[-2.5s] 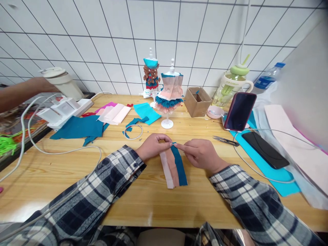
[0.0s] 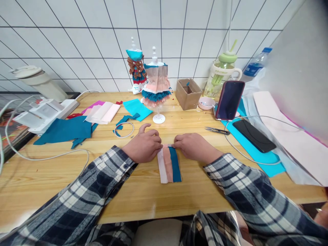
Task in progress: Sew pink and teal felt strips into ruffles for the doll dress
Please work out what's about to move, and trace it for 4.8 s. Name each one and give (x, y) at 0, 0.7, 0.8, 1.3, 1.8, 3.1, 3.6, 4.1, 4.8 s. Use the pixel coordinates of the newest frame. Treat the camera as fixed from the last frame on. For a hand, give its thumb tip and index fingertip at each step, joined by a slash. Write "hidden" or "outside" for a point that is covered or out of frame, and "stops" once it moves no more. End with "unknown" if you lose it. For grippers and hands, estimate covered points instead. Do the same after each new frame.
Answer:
pink and teal striped felt strip: (169, 164) (169, 166) (168, 166) (167, 164) (169, 125) (166, 137) (167, 137) stops
left hand: (159, 147)/(163, 151) (166, 145)/(167, 136) (167, 146)/(167, 139) (166, 147)/(162, 147) (136, 126)/(139, 119) (163, 151)/(162, 150) (164, 147)/(157, 150) (165, 153)/(168, 152) (167, 151)/(169, 148)
right hand: (180, 147)/(174, 150) (172, 146)/(172, 146) (172, 145)/(171, 145) (170, 147)/(168, 147) (173, 137)/(172, 138) (171, 147)/(170, 149) (175, 146)/(173, 148) stops

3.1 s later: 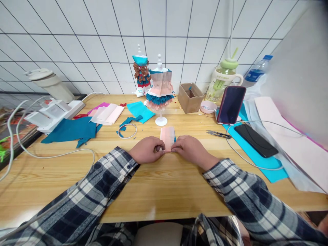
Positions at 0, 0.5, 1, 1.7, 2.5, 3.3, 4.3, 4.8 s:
pink and teal striped felt strip: (168, 139) (169, 139) (171, 138) (169, 136) (168, 138) (167, 167) (168, 163) (170, 166)
left hand: (164, 152)/(164, 152) (166, 149)/(159, 151) (167, 154)/(169, 154) (169, 153)/(171, 149) (165, 139)/(168, 133) (168, 150)/(166, 150) (165, 148)/(165, 148) (162, 150)/(167, 154)
right hand: (173, 149)/(172, 151) (177, 148)/(174, 150) (175, 148)/(176, 150) (176, 150)/(176, 150) (176, 144)/(174, 144) (173, 149)/(171, 148) (175, 148)/(172, 147) (180, 152)/(178, 155)

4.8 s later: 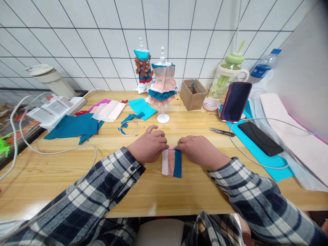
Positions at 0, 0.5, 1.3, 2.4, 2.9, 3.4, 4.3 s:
pink and teal striped felt strip: (172, 163) (171, 163) (168, 131) (164, 134) (163, 135) (167, 137) (166, 135)
left hand: (164, 147)/(169, 151) (166, 150)/(165, 152) (148, 126)/(155, 124) (164, 145)/(164, 144) (163, 144)/(163, 144) (162, 144)/(163, 138) (163, 144)/(166, 145)
right hand: (182, 149)/(180, 152) (175, 141)/(176, 144) (180, 130)/(180, 130) (170, 145)/(168, 143) (169, 146)/(167, 143) (175, 144)/(170, 143) (175, 141)/(172, 140)

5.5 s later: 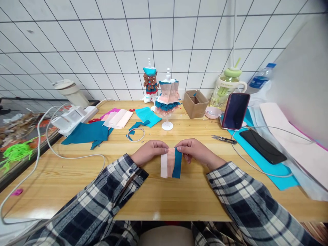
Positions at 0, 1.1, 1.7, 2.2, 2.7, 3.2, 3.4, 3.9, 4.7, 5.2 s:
left hand: (170, 151)/(169, 152) (169, 151)/(169, 149) (171, 151)/(169, 151) (167, 151)/(168, 151) (168, 152)/(169, 154) (175, 149)/(176, 151) (174, 149)/(175, 151) (174, 150)/(174, 150) stops
right hand: (176, 148)/(174, 151) (179, 149)/(176, 149) (177, 150)/(173, 145) (179, 149)/(176, 147) (181, 150)/(176, 152) (180, 148)/(177, 147) (180, 149)/(178, 148) (185, 143)/(181, 138) (194, 140)/(193, 141) (182, 143)/(181, 144)

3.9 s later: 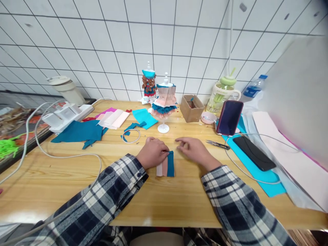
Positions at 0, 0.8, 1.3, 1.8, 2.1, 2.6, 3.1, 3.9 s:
pink and teal striped felt strip: (166, 165) (165, 166) (165, 165) (166, 166) (168, 166) (164, 162) (163, 158) (168, 165)
left hand: (169, 153)/(168, 153) (167, 153)/(166, 153) (167, 153)/(167, 153) (168, 153)/(168, 153) (170, 154)/(169, 154) (169, 149)/(167, 150) (167, 146)/(165, 148) (169, 154)/(169, 152)
right hand: (179, 146)/(176, 141) (189, 144)/(188, 145) (177, 146)/(176, 147) (172, 152)/(169, 153) (174, 154)/(171, 154) (175, 154)/(168, 150) (178, 146)/(172, 139) (173, 153)/(172, 153)

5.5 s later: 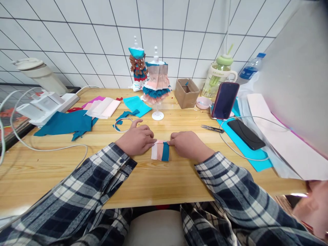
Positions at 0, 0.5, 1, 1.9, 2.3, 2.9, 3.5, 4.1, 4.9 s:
pink and teal striped felt strip: (160, 151) (160, 153) (159, 155) (159, 135) (162, 136) (163, 137) (161, 135) (162, 135) (161, 147)
left hand: (154, 143)/(157, 145) (165, 142)/(164, 142) (165, 146)/(163, 143) (162, 145)/(160, 134) (160, 142)/(159, 143) (160, 142)/(158, 141) (158, 142)/(158, 144) (159, 141)/(159, 138) (159, 138)/(159, 141)
right hand: (175, 145)/(171, 148) (174, 140)/(168, 142) (167, 143)/(167, 143) (166, 139)/(166, 139) (166, 145)/(165, 138) (168, 142)/(166, 142) (167, 140)/(166, 139) stops

